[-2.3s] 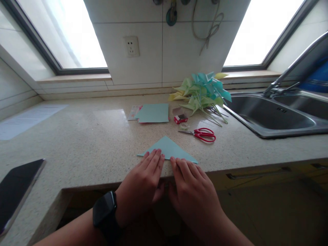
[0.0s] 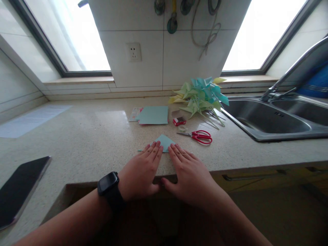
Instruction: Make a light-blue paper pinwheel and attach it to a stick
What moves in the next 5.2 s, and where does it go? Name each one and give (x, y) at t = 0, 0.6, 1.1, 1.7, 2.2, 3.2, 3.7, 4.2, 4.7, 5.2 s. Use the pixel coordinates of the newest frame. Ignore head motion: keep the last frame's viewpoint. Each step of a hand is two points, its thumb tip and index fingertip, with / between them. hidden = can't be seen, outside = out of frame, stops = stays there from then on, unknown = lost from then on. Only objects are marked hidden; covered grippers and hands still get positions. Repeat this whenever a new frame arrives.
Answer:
light-blue rolled paper stick: (165, 146) (164, 144) (164, 156) (164, 155) (165, 154) (163, 153) (163, 151) (164, 150) stops
left hand: (158, 180)/(164, 149) (160, 178)/(163, 148) (152, 189)/(164, 161) (156, 187)/(163, 154) (158, 183)/(163, 149) (154, 181)/(162, 160) (158, 180)/(163, 156) (160, 180)/(163, 154) (159, 179)/(164, 151) (159, 179)/(165, 149)
right hand: (165, 179)/(169, 148) (162, 175)/(168, 146) (167, 193)/(167, 161) (167, 186)/(168, 154) (167, 184)/(170, 148) (175, 181)/(166, 159) (175, 178)/(167, 154) (172, 180)/(167, 152) (169, 177)/(168, 147) (161, 177)/(167, 145)

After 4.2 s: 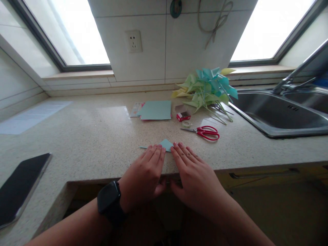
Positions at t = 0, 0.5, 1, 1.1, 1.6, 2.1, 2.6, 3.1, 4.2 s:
light-blue rolled paper stick: (167, 147) (168, 145) (168, 145) (168, 145) (168, 143) (169, 142) (169, 140) (168, 139) (165, 151)
left hand: (163, 178)/(167, 151) (163, 177)/(167, 148) (163, 178)/(168, 146) (163, 177)/(168, 144) (167, 175)/(167, 141) (177, 175)/(168, 134) (178, 174)/(168, 132) (177, 167)/(169, 130) (165, 157)/(165, 161)
right hand: (176, 179)/(171, 149) (173, 176)/(171, 144) (165, 176)/(171, 142) (164, 175)/(170, 141) unknown

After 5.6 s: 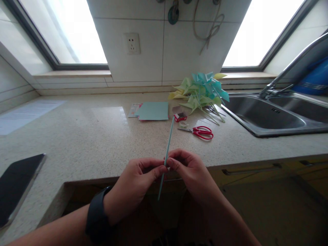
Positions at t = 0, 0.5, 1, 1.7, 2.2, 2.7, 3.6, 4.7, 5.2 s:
light-blue rolled paper stick: (166, 161) (165, 162) (163, 160) (153, 147) (145, 135) (147, 137) (147, 137) (152, 142) (150, 139)
small clear tape roll: (183, 125) (183, 125) (183, 125) (184, 123) (156, 129) (154, 135) (155, 135) (159, 140) (158, 138)
left hand: (170, 168)/(173, 165) (169, 165)/(172, 170) (168, 163)/(165, 167) (158, 147)/(154, 154) (148, 137)/(150, 140) (150, 140)/(153, 142) (150, 139)/(153, 141) (155, 144)/(156, 149) (153, 142)/(155, 145)
right hand: (167, 159)/(167, 162) (164, 163)/(165, 165) (162, 161)/(162, 164) (188, 124)/(182, 125) (161, 129)/(160, 129) (160, 137)/(161, 131) (158, 140)/(161, 135) (160, 147)/(154, 140) (160, 142)/(163, 137)

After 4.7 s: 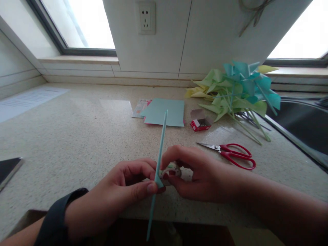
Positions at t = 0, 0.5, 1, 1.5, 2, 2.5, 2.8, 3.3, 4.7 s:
light-blue rolled paper stick: (157, 175) (154, 171) (152, 171) (150, 172) (156, 174) (155, 176) (154, 175) (155, 176) (153, 178)
small clear tape roll: (170, 172) (166, 164) (161, 168) (160, 169) (164, 170) (162, 169) (161, 168) (159, 173) (165, 179)
left hand: (161, 184)/(162, 190) (159, 180)/(163, 183) (155, 180)/(155, 188) (154, 180)/(154, 187) (158, 187)/(157, 193) (158, 186)/(154, 193) (156, 186)/(155, 190) (157, 186)/(152, 193) (154, 188)/(151, 194)
right hand: (169, 181)/(162, 172) (171, 170)/(176, 167) (167, 179)/(177, 176) (167, 177)/(163, 171) (168, 175)/(168, 172) (166, 179)/(177, 173) (169, 174)/(174, 173) (167, 181)/(172, 179) (175, 188)/(179, 190)

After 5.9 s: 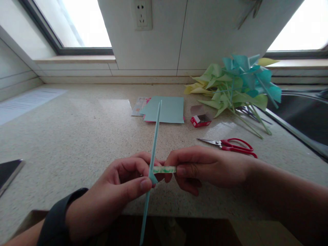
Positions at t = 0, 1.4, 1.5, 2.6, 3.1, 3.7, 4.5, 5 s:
light-blue rolled paper stick: (151, 173) (148, 169) (149, 170) (151, 172) (151, 172) (152, 174) (147, 167) (147, 164)
small clear tape roll: (165, 169) (163, 172) (164, 173) (165, 177) (165, 176) (165, 176) (163, 167) (161, 165)
left hand: (155, 181)/(157, 186) (153, 175)/(153, 181) (154, 177)/(156, 181) (157, 178)/(157, 185) (156, 179)/(157, 184) (156, 180)/(156, 189) (151, 170)/(155, 172) (151, 169)/(153, 170)
right hand: (173, 173)/(172, 183) (174, 180)/(169, 181) (175, 180)/(170, 182) (179, 179)/(172, 184) (178, 179)/(171, 182) (179, 177)/(168, 184) (174, 160)/(170, 154) (168, 165)/(172, 161)

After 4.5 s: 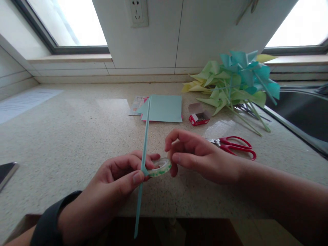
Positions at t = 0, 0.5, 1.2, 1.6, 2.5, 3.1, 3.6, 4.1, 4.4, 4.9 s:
light-blue rolled paper stick: (143, 167) (142, 165) (132, 164) (131, 167) (147, 159) stops
small clear tape roll: (159, 167) (158, 165) (151, 163) (152, 165) (162, 158) (162, 155) (162, 153) (165, 155) (163, 157) (162, 162)
left hand: (147, 171)/(151, 173) (147, 169)/(149, 171) (135, 165)/(140, 166) (136, 166)/(141, 167) (151, 160)/(148, 166) (153, 162)/(152, 167) (151, 158)/(151, 164) (152, 160)/(151, 166) (152, 162)/(151, 167) (150, 162)/(150, 167)
right hand: (171, 160)/(167, 154) (164, 165)/(169, 161) (172, 147)/(172, 150) (161, 173)/(156, 161) (172, 166)/(167, 167) (170, 173)/(155, 168) (167, 152)/(167, 142) (168, 160)/(165, 156) (166, 161)/(163, 150) (163, 166)/(159, 155)

